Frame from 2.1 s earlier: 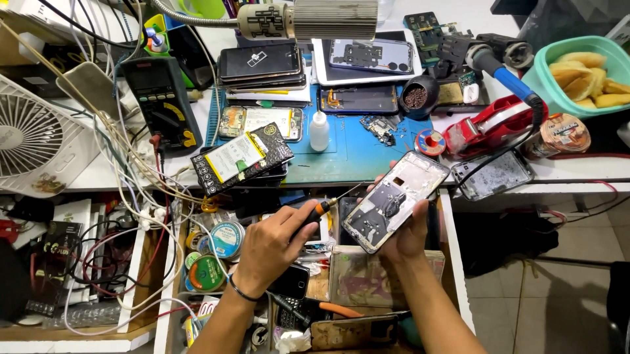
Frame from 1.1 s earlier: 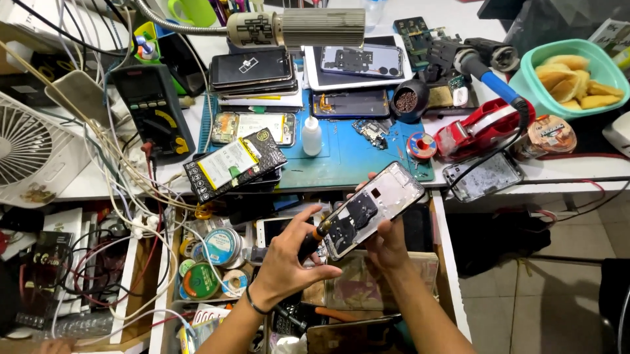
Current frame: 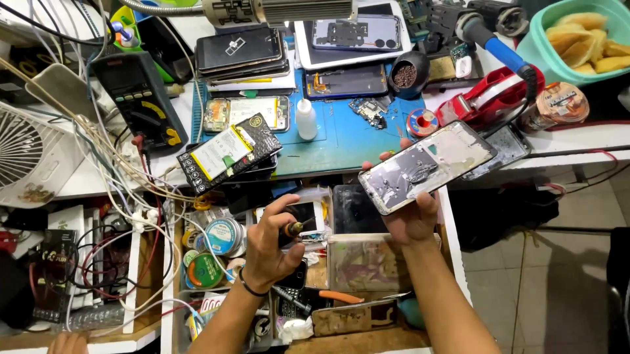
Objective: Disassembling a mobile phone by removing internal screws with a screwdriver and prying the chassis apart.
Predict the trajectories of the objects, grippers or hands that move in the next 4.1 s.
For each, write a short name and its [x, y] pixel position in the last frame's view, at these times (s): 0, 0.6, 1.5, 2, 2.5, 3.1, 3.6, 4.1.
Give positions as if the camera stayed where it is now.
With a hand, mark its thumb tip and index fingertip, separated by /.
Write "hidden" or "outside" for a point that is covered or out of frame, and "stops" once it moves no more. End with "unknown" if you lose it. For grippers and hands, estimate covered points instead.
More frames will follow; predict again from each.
opened phone chassis: [426, 168] [422, 169] [413, 172] [417, 175] [410, 170] [417, 171] [414, 174] [400, 177]
orange and black electric screwdriver: [289, 229] [293, 215] [299, 212] [304, 210] [299, 210] [305, 215] stops
left hand: [303, 245]/[296, 226] [294, 226]/[293, 198] [301, 224]/[298, 197] [303, 222]/[300, 197] [304, 218]/[306, 195] [305, 224]/[308, 205] [304, 226]/[308, 206] [310, 225]/[310, 199]
right hand: [426, 196]/[407, 140] [409, 196]/[404, 146] [419, 196]/[389, 149] [448, 193]/[384, 162] [411, 204]/[389, 148] [413, 205]/[396, 147] [405, 212]/[392, 151] [391, 209]/[376, 157]

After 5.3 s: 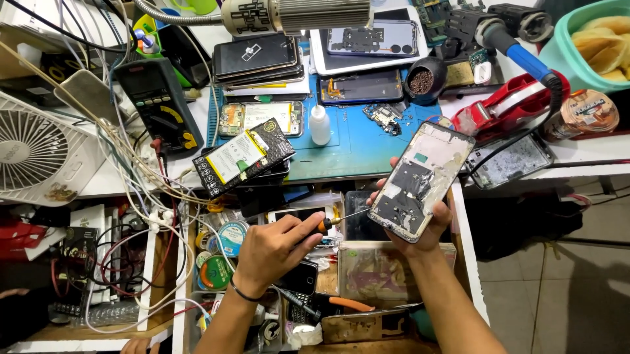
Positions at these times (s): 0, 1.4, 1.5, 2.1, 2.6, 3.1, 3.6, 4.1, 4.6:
opened phone chassis: [421, 181] [393, 195] [393, 195] [393, 195] [397, 191] [394, 192] [387, 196] [382, 199] [380, 200]
orange and black electric screwdriver: [319, 227] [319, 212] [322, 210] [320, 209] [324, 215] [323, 213] stops
left hand: [318, 234]/[323, 216] [321, 222]/[323, 202] [324, 221]/[326, 200] [323, 218]/[324, 192] [324, 225]/[327, 197] [325, 224]/[329, 196] [325, 223]/[326, 194] stops
right hand: [447, 205]/[398, 156] [403, 227]/[366, 174] [402, 226]/[366, 174] [393, 226]/[369, 175] [391, 222]/[375, 170] [389, 225]/[373, 171] [382, 228]/[364, 175] [378, 232]/[356, 179] [379, 233]/[354, 180]

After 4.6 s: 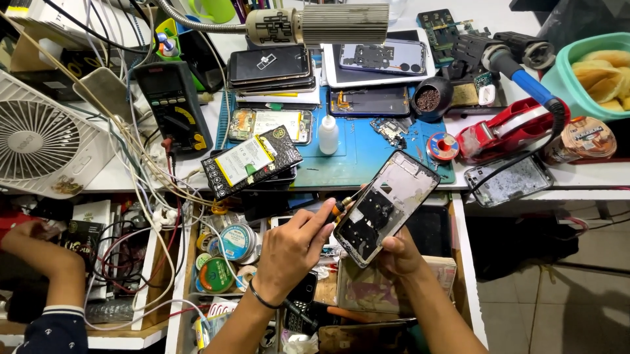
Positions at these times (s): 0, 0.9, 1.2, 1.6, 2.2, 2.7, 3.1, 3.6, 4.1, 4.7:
opened phone chassis: [387, 208] [385, 210] [385, 210] [384, 210] [384, 210] [383, 209] [384, 209] [383, 210] [404, 200] [446, 187]
orange and black electric screwdriver: [330, 214] [330, 214] [329, 214] [329, 214] [329, 213] [328, 213] [329, 213] [332, 216] [305, 224] [309, 232]
left hand: [330, 227]/[332, 199] [330, 227]/[332, 200] [329, 227]/[330, 199] [329, 227]/[331, 199] [329, 228]/[330, 199] [328, 226]/[331, 198] [327, 226]/[329, 198] [332, 229]/[334, 202] [309, 236]/[311, 208] [313, 244]/[316, 215]
right hand: [385, 240]/[361, 189] [387, 241]/[360, 191] [386, 241]/[359, 191] [386, 242]/[359, 190] [386, 241]/[359, 191] [386, 240]/[359, 191] [386, 241]/[361, 190] [380, 242]/[359, 190] [431, 224]/[375, 179] [441, 214]/[431, 160]

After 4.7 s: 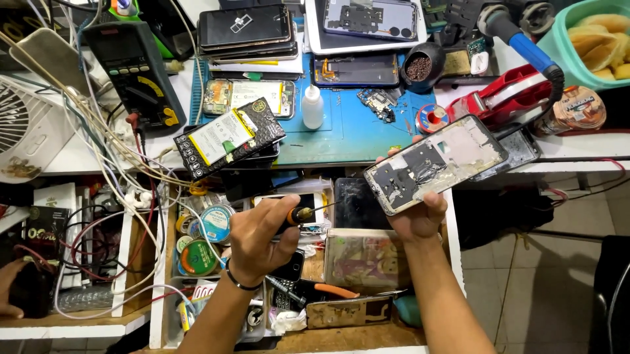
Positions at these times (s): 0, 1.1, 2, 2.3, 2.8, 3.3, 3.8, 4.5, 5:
opened phone chassis: [435, 164] hidden [397, 182] [396, 183] [392, 184] [388, 186] [386, 186] stops
orange and black electric screwdriver: [292, 217] [314, 201] [316, 201] [315, 202] [315, 201] [314, 201] stops
left hand: [297, 230]/[300, 199] [316, 212]/[318, 190] [317, 211]/[321, 190] [317, 211]/[321, 188] [317, 211]/[319, 188] [317, 211]/[320, 189] [317, 211]/[319, 189] [315, 209]/[317, 188] [312, 210]/[314, 187]

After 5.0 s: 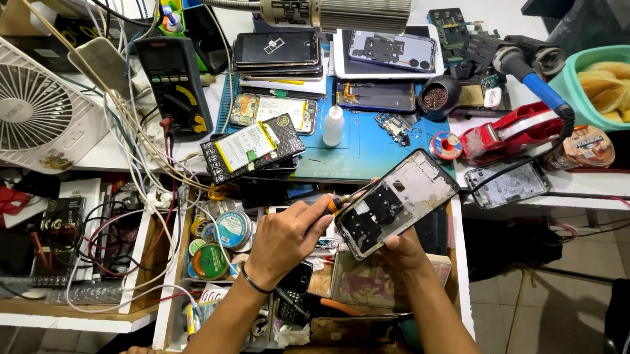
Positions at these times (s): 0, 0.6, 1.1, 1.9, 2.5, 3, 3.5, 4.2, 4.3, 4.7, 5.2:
opened phone chassis: [397, 205] [430, 192] [434, 193] [425, 208] [417, 211] [416, 211] [415, 213] [432, 178] [404, 164] [369, 166] [371, 167]
orange and black electric screwdriver: [327, 210] [305, 200] [283, 197] [354, 220] [354, 217] [355, 215] [354, 217] [333, 213] [331, 212] [323, 207] [317, 200]
black smartphone: hidden hidden hidden hidden hidden hidden [289, 281] [289, 281] [289, 281] [289, 281] [274, 266]
left hand: [328, 221]/[332, 200] [305, 200]/[314, 181] [273, 190]/[283, 166] [348, 239]/[354, 202] [350, 235]/[354, 201] [349, 235]/[355, 201] [348, 234]/[354, 201] [335, 224]/[340, 189] [332, 225]/[338, 191] [323, 219]/[325, 186] [317, 216]/[318, 183]
right hand: [407, 235]/[385, 175] [458, 215]/[401, 169] [461, 216]/[404, 171] [428, 225]/[396, 191] [412, 233]/[389, 193] [413, 234]/[389, 193] [413, 234]/[387, 197] [416, 195]/[420, 164] [387, 205]/[414, 157] [377, 189]/[369, 147] [316, 288]/[303, 268]

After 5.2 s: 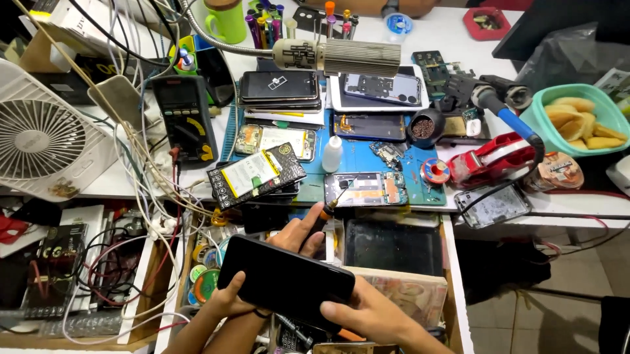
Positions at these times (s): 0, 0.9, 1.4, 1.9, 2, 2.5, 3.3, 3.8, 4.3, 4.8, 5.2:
orange and black electric screwdriver: [320, 220] [306, 229] [411, 247] [409, 257] [409, 257] [397, 245] [413, 244] [375, 304] [395, 240] [389, 275] [382, 283]
black smartphone: [286, 281] [379, 238] [368, 266] [367, 292] [368, 291] [360, 282] [371, 277] [397, 266] [383, 270] [292, 227] [315, 242]
left hand: [320, 236]/[320, 205] [309, 238]/[306, 193] [356, 322]/[352, 326] [377, 338]/[372, 349] [386, 337]/[380, 352] [369, 306]/[368, 318] [309, 268]/[352, 239] [364, 298]/[377, 277] [380, 327]/[392, 266] [267, 229]/[329, 211] [295, 233]/[342, 230]
right hand: [323, 304]/[308, 286] [410, 257]/[380, 235] [413, 274]/[389, 245] [413, 280]/[378, 271] [410, 283]/[383, 268] [402, 276]/[377, 249] [411, 269]/[387, 254] [452, 289]/[387, 241] [428, 271]/[391, 225] [423, 254]/[397, 224] [401, 261]/[376, 246]

